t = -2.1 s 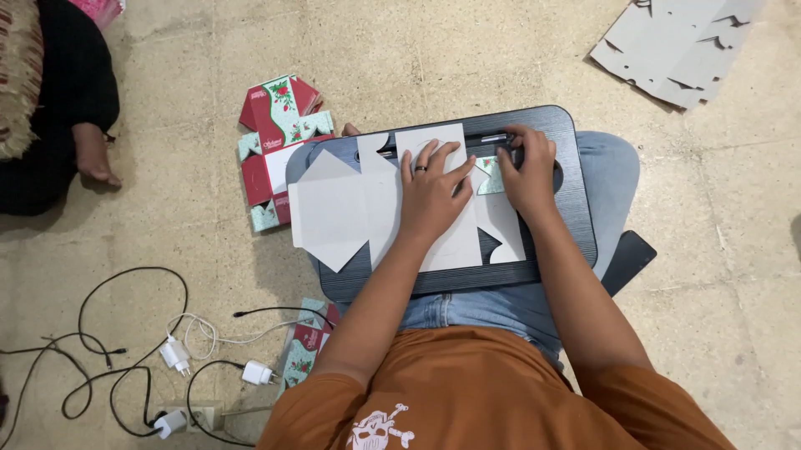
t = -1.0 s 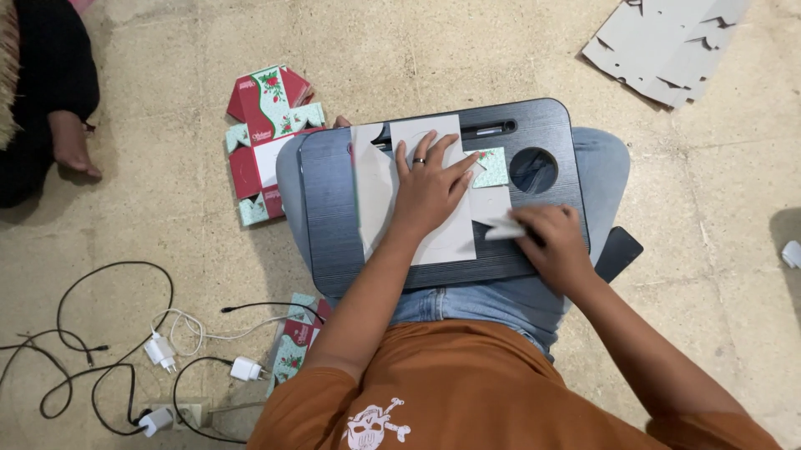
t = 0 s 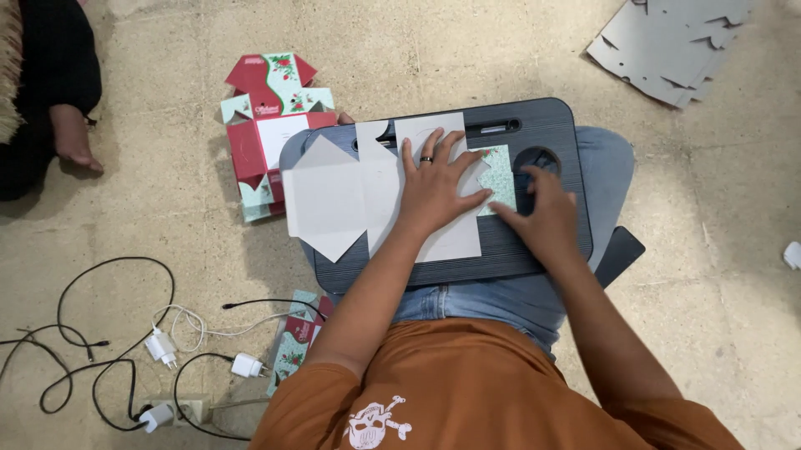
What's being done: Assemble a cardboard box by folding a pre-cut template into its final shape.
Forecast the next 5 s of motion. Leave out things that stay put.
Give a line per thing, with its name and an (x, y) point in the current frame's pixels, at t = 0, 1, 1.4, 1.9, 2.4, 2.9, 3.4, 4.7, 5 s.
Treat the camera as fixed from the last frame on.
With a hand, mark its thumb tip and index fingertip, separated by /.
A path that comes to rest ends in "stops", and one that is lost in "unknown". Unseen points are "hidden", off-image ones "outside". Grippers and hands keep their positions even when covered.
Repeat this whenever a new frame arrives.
die-cut box template with grey inside and red and mint flaps: (408, 190) (402, 194) (400, 194) (399, 189) (405, 195) (407, 198) (403, 214) (403, 208) (402, 207)
flat red and mint printed box template: (280, 135) (280, 135) (280, 135) (272, 138) (263, 155) (230, 173) stops
left hand: (490, 192)/(480, 156) (448, 164)/(449, 132) (219, 129)/(229, 114) (289, 195)/(278, 168) (243, 154)/(246, 147) (426, 149)/(405, 119) (423, 156)/(420, 140) (427, 180)/(423, 170) (428, 180)/(424, 170)
right hand: (492, 207)/(526, 168) (485, 213)/(508, 158) (482, 214)/(490, 179) (480, 208)/(490, 174) (487, 211)/(497, 176) (485, 205)/(482, 175) (440, 153)/(452, 134) (518, 168)/(503, 187) (491, 155)/(489, 167)

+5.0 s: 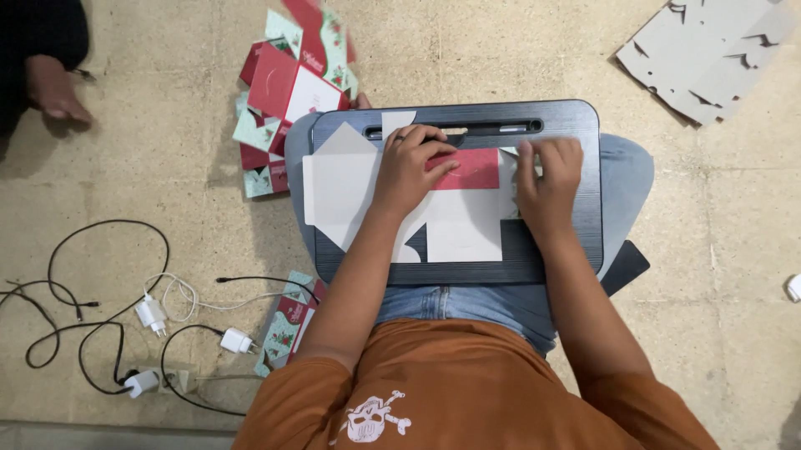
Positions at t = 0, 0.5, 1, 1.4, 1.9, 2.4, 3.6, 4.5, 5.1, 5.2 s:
left hand: (454, 162)/(452, 151) (453, 160)/(453, 150) (450, 154)/(451, 151) (449, 146)/(442, 138) (446, 143)/(443, 123) (443, 141)/(443, 114) (439, 145)/(441, 118) (436, 146)/(447, 152) (441, 148)/(452, 146) (440, 151)/(451, 146)
right hand: (527, 140)/(522, 154) (498, 153)/(498, 148) (479, 150)/(504, 131) (469, 149)/(503, 126) (465, 147)/(502, 125) (457, 147)/(503, 129) (488, 147)/(514, 123) (507, 210)/(497, 182) (484, 203)/(500, 204) (479, 203)/(501, 197)

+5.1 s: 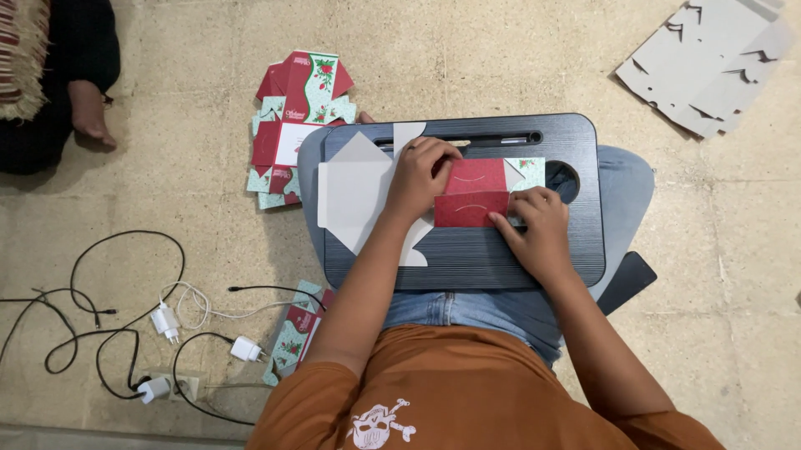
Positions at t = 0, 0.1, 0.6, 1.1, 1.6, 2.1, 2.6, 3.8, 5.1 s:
die-cut box template with grey inside and red and mint flaps: (434, 195) (434, 194) (435, 193) (435, 192) (436, 193) (434, 193) (434, 194) (467, 195) (480, 190)
left hand: (449, 160)/(460, 159) (448, 164)/(459, 158) (468, 192)/(462, 184) (466, 189)/(460, 183) (465, 190)/(461, 183) (466, 190)/(461, 183) (465, 188)/(460, 183) (452, 150)/(455, 136) (453, 170)/(451, 160)
right hand: (491, 214)/(507, 215) (487, 213)/(508, 208) (478, 220)/(513, 167) (479, 222)/(518, 163) (472, 226)/(504, 167) (455, 218)/(495, 168) (452, 220)/(489, 186) (510, 225)/(525, 191) (480, 167)/(465, 160)

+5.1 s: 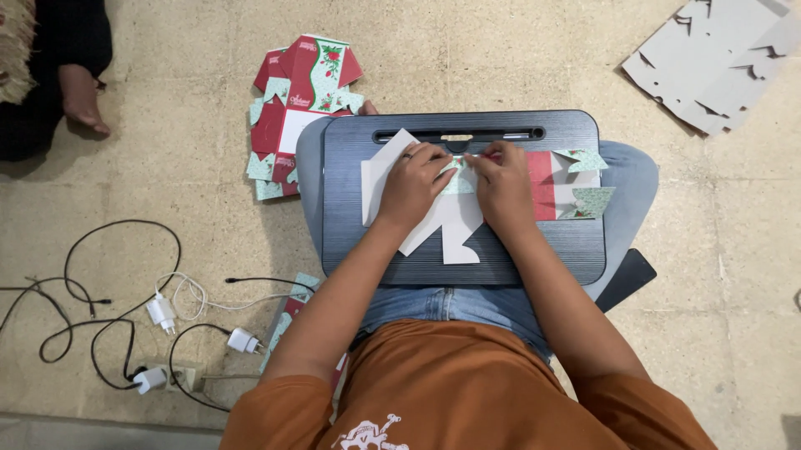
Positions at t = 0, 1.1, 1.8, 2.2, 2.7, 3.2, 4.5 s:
right hand: (483, 165)/(467, 157) (708, 203)/(664, 171) (483, 165)/(482, 167) (469, 165)/(473, 162) (457, 159)/(480, 163) (465, 156)/(481, 162) (476, 237)/(481, 201)

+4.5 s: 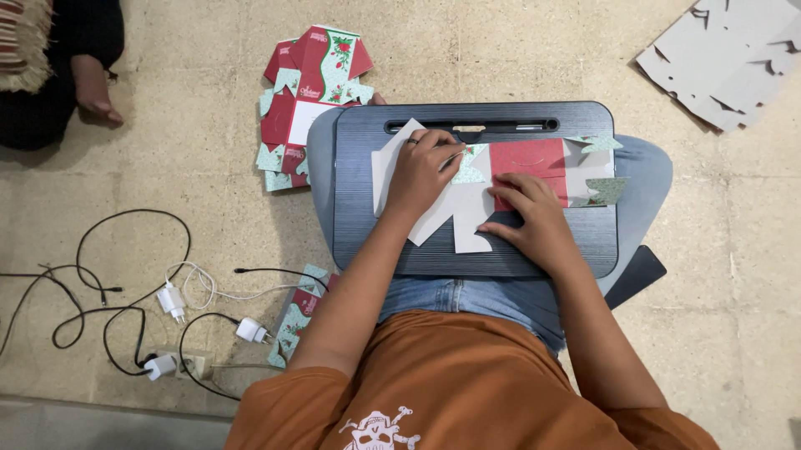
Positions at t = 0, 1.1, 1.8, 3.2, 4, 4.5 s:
left hand: (460, 154)/(464, 146) (461, 155)/(464, 150) (470, 178)/(467, 169) (470, 180)/(468, 169) (464, 178)/(461, 175) (451, 151)/(450, 153)
right hand: (482, 226)/(488, 190) (487, 210)/(487, 194) (463, 209)/(497, 161) (471, 211)/(494, 155) (462, 214)/(491, 155) (467, 209)/(485, 160)

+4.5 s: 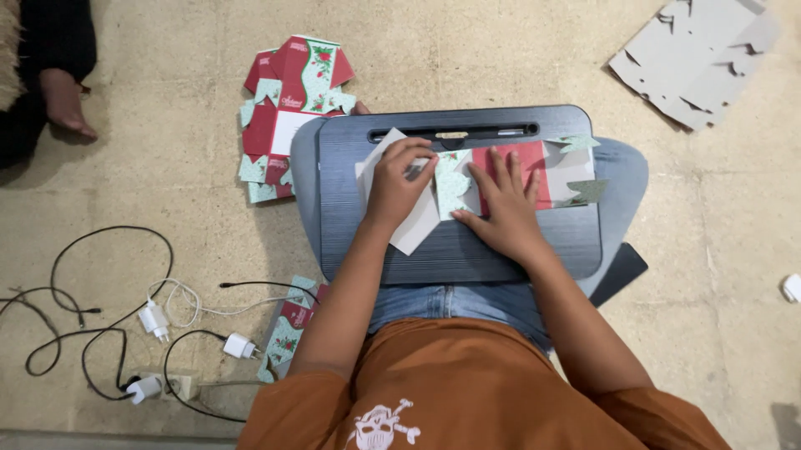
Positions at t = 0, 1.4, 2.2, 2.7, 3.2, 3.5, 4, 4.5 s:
die-cut box template with grey inside and red and mint flaps: (474, 183) (490, 177) (492, 178) (486, 179) (484, 180) (486, 182) (463, 187) (454, 190)
left hand: (435, 157)/(434, 159) (414, 193)/(414, 166) (403, 189)/(401, 161) (408, 189)/(404, 160) (406, 190)/(408, 163) (403, 189)/(393, 161) (367, 199)/(381, 186) (426, 189)/(441, 169)
right hand: (453, 215)/(469, 166) (424, 178)/(420, 159) (444, 167)/(439, 151) (432, 171)/(425, 154) (419, 179)/(412, 163) (429, 172)/(423, 155) (406, 209)/(397, 198) (414, 242)/(405, 233)

